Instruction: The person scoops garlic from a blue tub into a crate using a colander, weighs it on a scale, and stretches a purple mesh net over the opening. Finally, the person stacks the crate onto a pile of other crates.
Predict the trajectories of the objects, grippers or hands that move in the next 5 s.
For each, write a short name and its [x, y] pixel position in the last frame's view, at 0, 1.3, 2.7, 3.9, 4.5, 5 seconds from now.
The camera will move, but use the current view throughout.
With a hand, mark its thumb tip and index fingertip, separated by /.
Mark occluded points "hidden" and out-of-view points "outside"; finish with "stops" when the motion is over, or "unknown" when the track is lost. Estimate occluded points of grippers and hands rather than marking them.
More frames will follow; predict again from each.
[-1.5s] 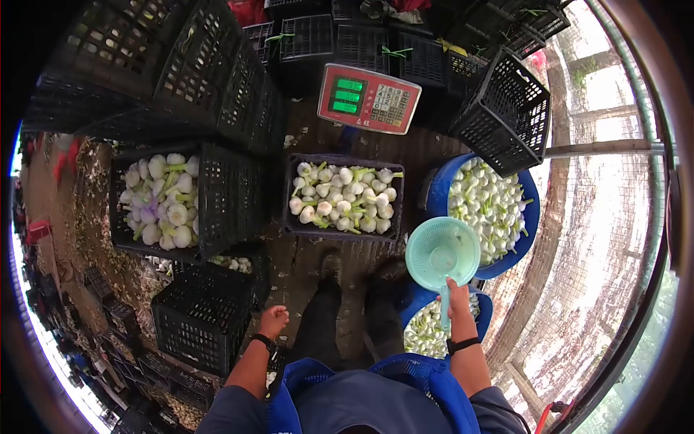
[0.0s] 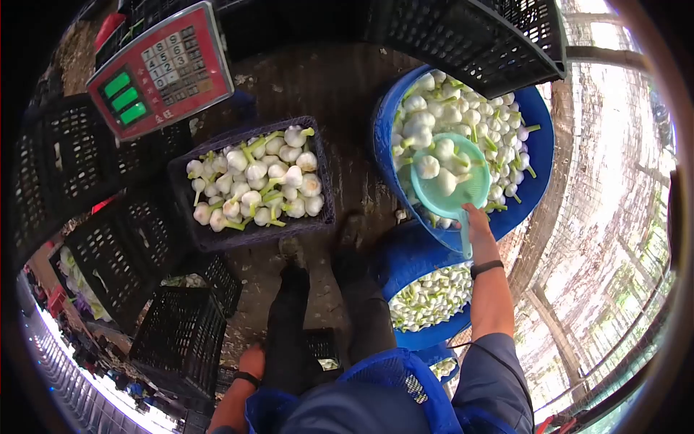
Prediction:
mint green plastic colander: [450, 177] [376, 260] [465, 194] stops
left hand: [261, 353]/[261, 352] [240, 378]/[239, 370] [276, 369]/[261, 341] [268, 370]/[257, 344] [245, 401]/[243, 389] [255, 421]/[261, 423]
right hand: [464, 204]/[463, 202] [374, 327]/[387, 300] [235, 183]/[229, 157] [281, 313]/[286, 294] [304, 335]/[303, 323] [242, 351]/[244, 343]

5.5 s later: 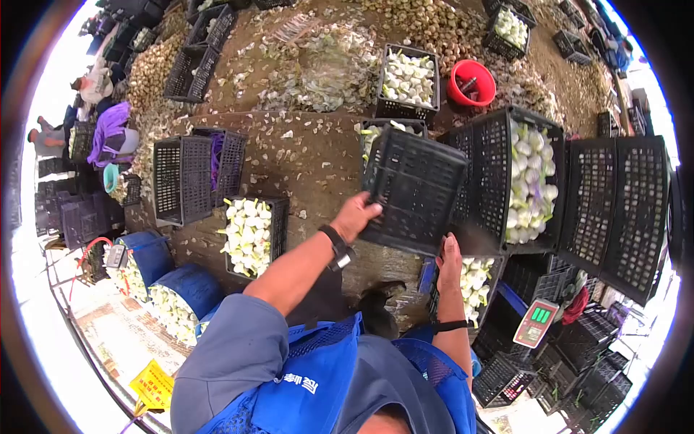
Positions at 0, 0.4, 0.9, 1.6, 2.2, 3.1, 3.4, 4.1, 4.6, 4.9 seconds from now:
empty black plastic crate: [414, 192] [374, 184] [250, 153] stops
short green tie: hidden hidden hidden hidden [401, 167] [418, 334] [425, 343] hidden hidden hidden
left hand: [383, 207]/[386, 199] [314, 189]/[323, 181] [209, 158]/[218, 162] [252, 170]/[243, 155] [325, 263]/[329, 249] [383, 278]/[389, 269] [455, 290]/[466, 286] [471, 283]/[483, 285] [482, 299]/[489, 300] [480, 299]/[486, 302]
right hand: [450, 241]/[450, 237] [400, 237]/[409, 225] [288, 196]/[294, 187] [409, 209]/[410, 209] [392, 168]/[395, 173] [430, 334]/[428, 333] [430, 349]/[432, 347] [442, 329]/[440, 327] stops

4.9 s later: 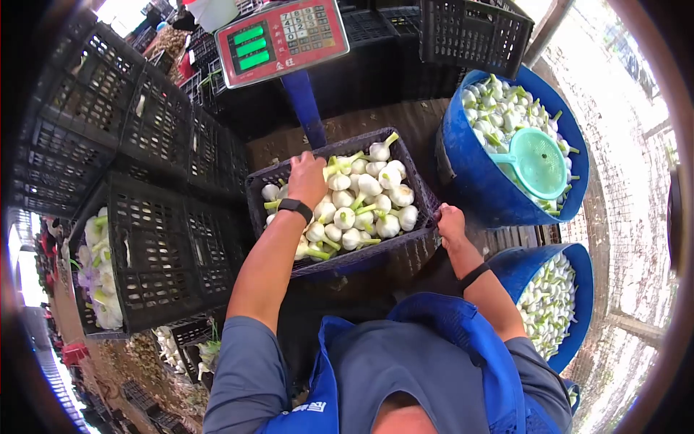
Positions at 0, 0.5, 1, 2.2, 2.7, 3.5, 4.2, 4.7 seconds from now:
purple mesh net bag: [339, 201] [344, 202] [331, 207] [325, 214] [329, 207] [341, 201] [321, 211] [335, 206]
left hand: [324, 186]/[324, 168] [307, 212]/[294, 186] [272, 262]/[277, 258] [248, 262]/[253, 267] [239, 208]/[238, 209] [264, 193]/[262, 194] [228, 174]/[232, 176] [267, 235]/[242, 222]
right hand: [441, 205]/[435, 213] [438, 208]/[436, 215] [434, 205]/[434, 205] [420, 192]/[427, 195] [421, 191]/[426, 195] [420, 192]/[426, 197] [420, 192]/[425, 197] [424, 182]/[421, 194]

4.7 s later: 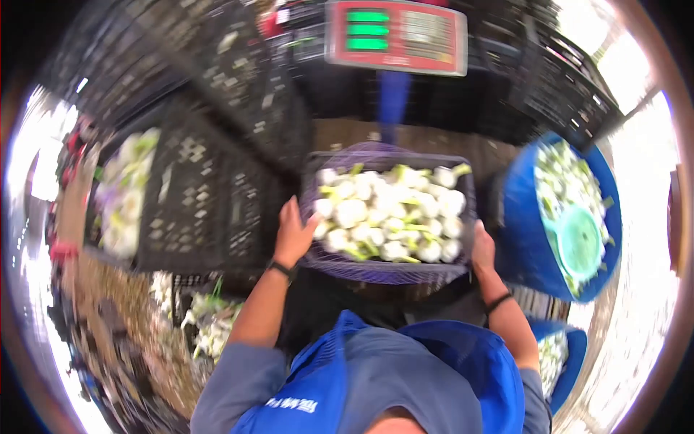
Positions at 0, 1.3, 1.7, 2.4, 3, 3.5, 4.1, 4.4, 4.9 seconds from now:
purple mesh net bag: [387, 214] [408, 207] [408, 209] [398, 211] [395, 211] [400, 214] [413, 217] [420, 218] [428, 222]
short green tie: hidden [475, 142] [507, 156] [481, 172] [477, 188] [472, 203] [477, 201] stops
left hand: [314, 218]/[293, 197] [318, 226]/[300, 208] [317, 226]/[300, 207] [316, 227]/[298, 209] [313, 226]/[295, 208] [315, 227]/[296, 208] [448, 156]/[436, 138] [446, 153]/[436, 159] [463, 155]/[454, 151]
right hand: [479, 223]/[470, 232] [480, 155]/[479, 157] [487, 161]/[493, 158] [455, 179]/[457, 181] [478, 153]/[480, 154] [473, 194]/[475, 189] [476, 194]/[472, 205] [477, 197]/[474, 205] [478, 200]/[476, 208]

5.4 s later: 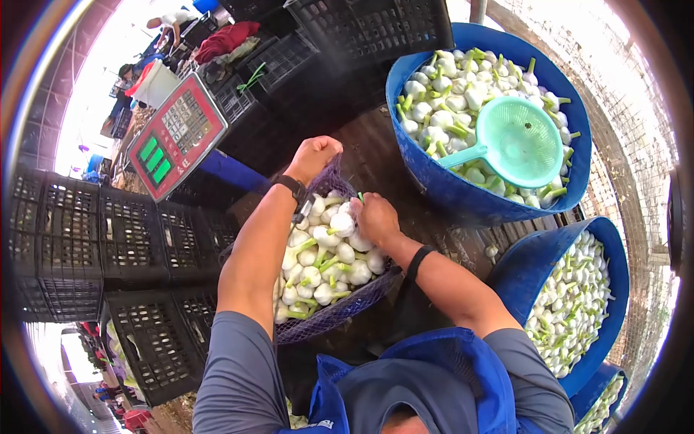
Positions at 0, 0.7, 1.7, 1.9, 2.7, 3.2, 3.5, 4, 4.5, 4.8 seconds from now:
purple mesh net bag: [325, 255] [319, 275] [280, 287] [275, 287] [282, 281] [270, 286] stops
short green tie: [360, 197] hidden [363, 245] [358, 253] [357, 286] [363, 300] [364, 309] [359, 316] [369, 299] hidden
left hand: [336, 145]/[338, 152] [309, 215]/[306, 214] [302, 292]/[303, 291] [307, 274]/[308, 273] [291, 273]/[283, 260] [338, 322]/[319, 285] [309, 292]/[310, 289] [329, 267]/[330, 266] [315, 271]/[317, 268] [322, 271]/[323, 268]
right hand: [355, 201]/[365, 206] [371, 209]/[381, 221] [352, 251]/[361, 250] [348, 269]/[351, 220] [338, 278]/[344, 274] [344, 290]/[345, 285] [346, 301]/[344, 299] [344, 304]/[339, 300] [362, 284]/[337, 235] [321, 275]/[306, 250]

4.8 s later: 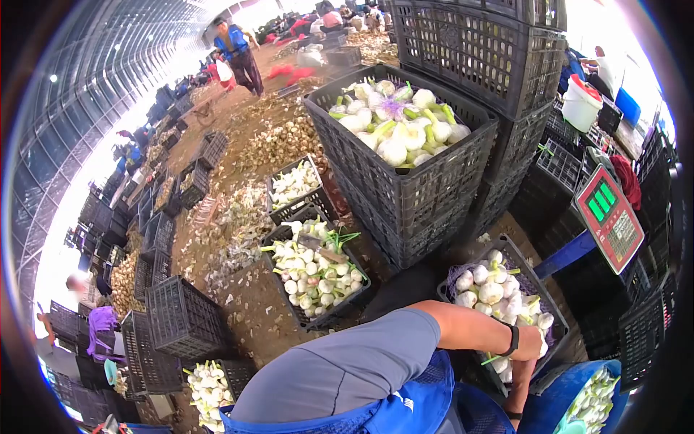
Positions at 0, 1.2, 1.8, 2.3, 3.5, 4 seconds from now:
purple mesh net bag: [501, 306] [504, 309] [506, 321] [502, 325] hidden [517, 343]
left hand: [526, 353]/[526, 352] [534, 339]/[534, 336] [515, 331]/[515, 327] [523, 338]/[523, 337] [461, 277]/[470, 260] [481, 295]/[476, 293]
right hand: [516, 348]/[535, 335] [528, 337]/[544, 325] [525, 341]/[523, 341] [521, 334]/[525, 326] unknown

